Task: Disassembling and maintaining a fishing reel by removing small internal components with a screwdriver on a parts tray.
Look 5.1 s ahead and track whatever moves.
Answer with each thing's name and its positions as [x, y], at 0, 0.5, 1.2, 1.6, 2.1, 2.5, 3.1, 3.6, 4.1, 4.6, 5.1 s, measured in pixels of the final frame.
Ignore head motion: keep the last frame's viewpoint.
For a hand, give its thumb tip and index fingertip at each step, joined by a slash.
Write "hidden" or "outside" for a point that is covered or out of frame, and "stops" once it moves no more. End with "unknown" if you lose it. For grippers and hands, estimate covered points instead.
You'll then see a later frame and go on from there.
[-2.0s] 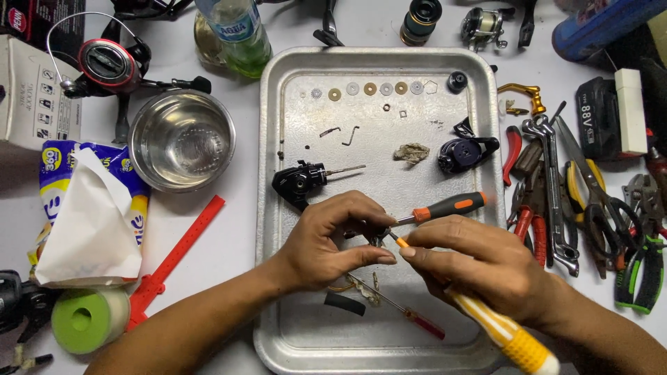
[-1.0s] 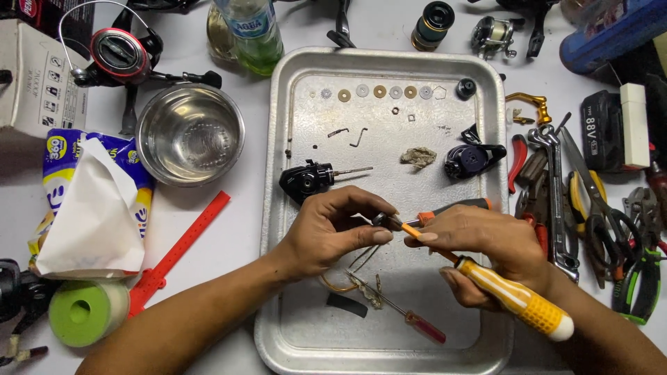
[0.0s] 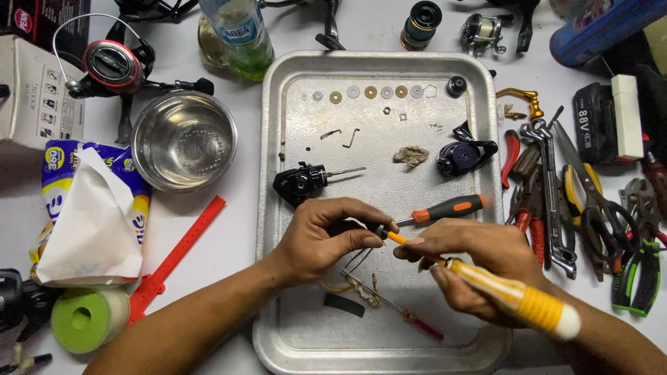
yellow and white handled screwdriver: [483, 282] [470, 301] [479, 303] [485, 277] [493, 246] [464, 315] [473, 298] [488, 244] [493, 294] [486, 281] [454, 315]
left hand: [379, 242]/[387, 220] [382, 235]/[389, 216] [377, 234]/[388, 216] [377, 235]/[385, 217] [384, 243]/[391, 224] [380, 236]/[387, 220] [382, 237]/[387, 217] [385, 245]/[392, 224] [374, 227]/[387, 213] [379, 236]/[387, 218] [380, 234]/[387, 219]
right hand: [435, 263]/[411, 248] [417, 277]/[406, 249] [430, 271]/[413, 250] [436, 256]/[414, 244] [452, 246]/[421, 240] [418, 281]/[406, 254] [422, 267]/[408, 246] [447, 241]/[417, 238] [440, 264]/[419, 249] [436, 259]/[414, 249] [419, 283]/[403, 259]

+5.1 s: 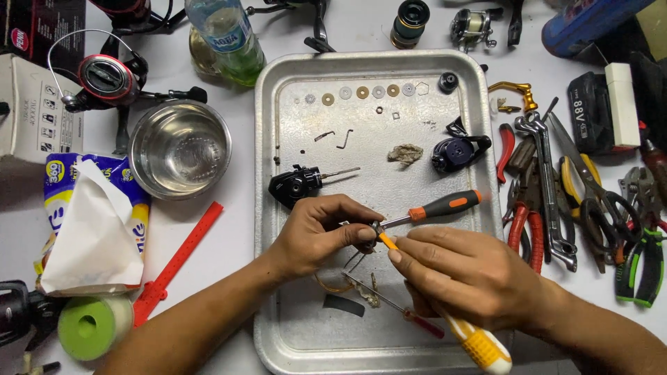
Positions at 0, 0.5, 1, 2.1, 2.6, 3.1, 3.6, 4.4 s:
yellow and white handled screwdriver: [446, 312] [436, 305] [434, 305] [480, 278] [470, 215] [453, 308] [487, 283] [443, 319]
left hand: [373, 234]/[380, 219] [369, 231]/[378, 219] [368, 230]/[378, 218] [376, 244]/[379, 230] [375, 239]/[380, 225] [367, 231]/[373, 218] [359, 222]/[368, 211] [369, 230]/[369, 228]
right hand: [411, 282]/[394, 258] [400, 274]/[393, 259] [402, 272]/[394, 263] [430, 261]/[415, 257] [446, 210]/[416, 222] [418, 281]/[401, 259] [433, 257]/[416, 241] [405, 287]/[401, 271]

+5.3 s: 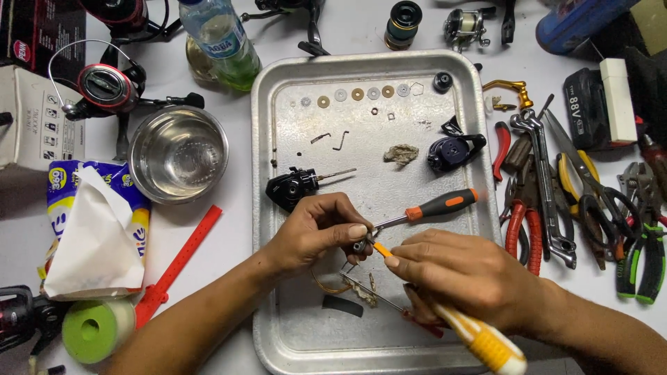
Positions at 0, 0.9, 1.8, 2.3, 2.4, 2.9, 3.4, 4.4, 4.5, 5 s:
yellow and white handled screwdriver: [448, 310] [448, 261] [459, 222] [450, 231] [449, 233] [461, 225] [458, 271] [468, 291] [464, 309] [466, 321]
small dark round reel part: [363, 241] [363, 254] [356, 213] [352, 214] [353, 214] [361, 213] [362, 224] [361, 241] [361, 242] [357, 235]
left hand: [362, 232]/[362, 231] [354, 244]/[361, 237] [356, 199]/[368, 199] [353, 194]/[364, 199] [353, 195]/[363, 199] [356, 207]/[365, 197] [356, 215]/[366, 208] [359, 227]/[364, 222] [359, 229]/[363, 225] [350, 227]/[356, 227]
right hand: [402, 300]/[392, 265] [400, 252]/[398, 237] [420, 224]/[398, 215] [411, 230]/[388, 223] [410, 232]/[390, 227] [407, 221]/[394, 215] [397, 245]/[387, 241] [401, 260]/[394, 255] [401, 266]/[393, 268] [410, 287]/[397, 266]

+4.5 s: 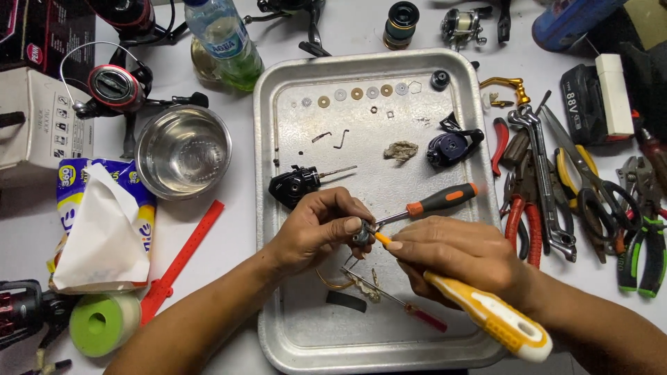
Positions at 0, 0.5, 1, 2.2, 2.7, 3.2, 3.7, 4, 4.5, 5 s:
yellow and white handled screwdriver: [461, 294] [462, 305] [468, 280] [449, 304] [471, 282] [444, 317] [465, 284] [472, 265] [446, 312] [468, 276]
right hand: [400, 254]/[391, 255] [408, 272]/[395, 253] [401, 259]/[392, 247] [410, 285]/[390, 258] [411, 260]/[398, 253] [409, 286]/[388, 267] [407, 262]/[394, 254] [412, 249]/[397, 242] [401, 287]/[386, 257] [407, 253]/[395, 243]

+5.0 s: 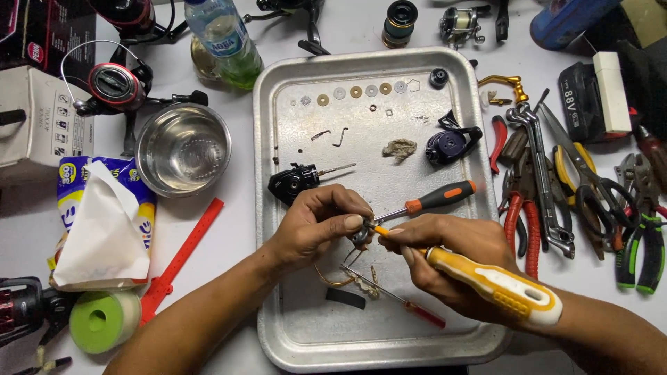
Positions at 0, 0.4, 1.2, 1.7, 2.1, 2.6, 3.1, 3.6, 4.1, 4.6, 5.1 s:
yellow and white handled screwdriver: [465, 271] [468, 271] [447, 300] [494, 248] [490, 261] [477, 283] [468, 290] [495, 223] [447, 227] [449, 232] [467, 218]
small dark round reel part: [360, 232] [358, 234] [349, 240] [356, 239] [360, 241] [365, 238] [372, 227] [364, 210] [376, 232] [373, 237] [373, 223]
left hand: [358, 222]/[364, 216] [356, 222]/[357, 223] [351, 228]/[349, 229] [347, 230]/[351, 224] [347, 236]/[353, 225] [360, 240]/[367, 225] [369, 235]/[371, 219] [368, 223]/[363, 199] [383, 239]/[386, 215] [387, 245]/[385, 225] [381, 232]/[376, 213]
right hand: [405, 248]/[393, 238] [406, 250]/[393, 241] [402, 279]/[385, 263] [435, 246]/[416, 238] [430, 265]/[412, 254] [413, 262]/[402, 253] [405, 269]/[399, 246] [433, 215]/[417, 219] [390, 233]/[390, 245] [386, 231]/[389, 243] [419, 199]/[403, 216]

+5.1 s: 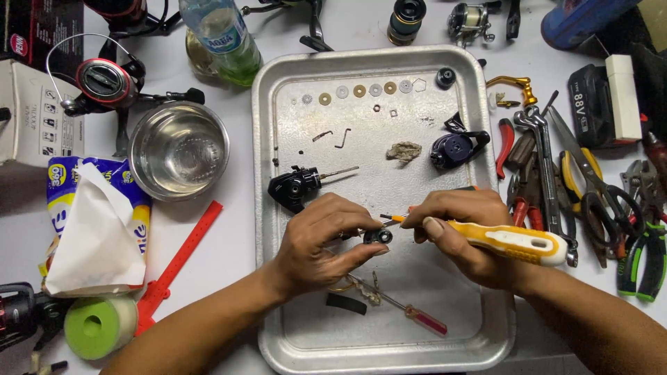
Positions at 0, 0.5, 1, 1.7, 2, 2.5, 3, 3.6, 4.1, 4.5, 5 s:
yellow and white handled screwdriver: [477, 235] [493, 215] [481, 219] [478, 237] [485, 252] [487, 231] [480, 267] [478, 272] [468, 227] [477, 259] [482, 224]
small dark round reel part: [378, 236] [375, 232] [371, 230] [370, 248] [370, 243] [371, 244] [366, 244] [366, 243] [367, 245] [367, 239] [368, 224]
left hand: [386, 246]/[381, 226] [381, 244]/[378, 219] [379, 241]/[376, 216] [379, 259]/[382, 237] [377, 254]/[380, 229] [377, 257]/[382, 226] [377, 262]/[376, 235] [377, 260]/[375, 234] [378, 250]/[380, 230] [378, 254]/[375, 229] [377, 236]/[376, 216]
right hand: [427, 215]/[409, 229] [457, 216]/[431, 225] [447, 221]/[426, 228] [436, 244]/[416, 248] [436, 248]/[414, 250] [444, 239]/[424, 236] [426, 277]/[413, 257] [418, 272]/[409, 255] [435, 238]/[418, 239] [428, 252]/[411, 248] [437, 215]/[421, 219]

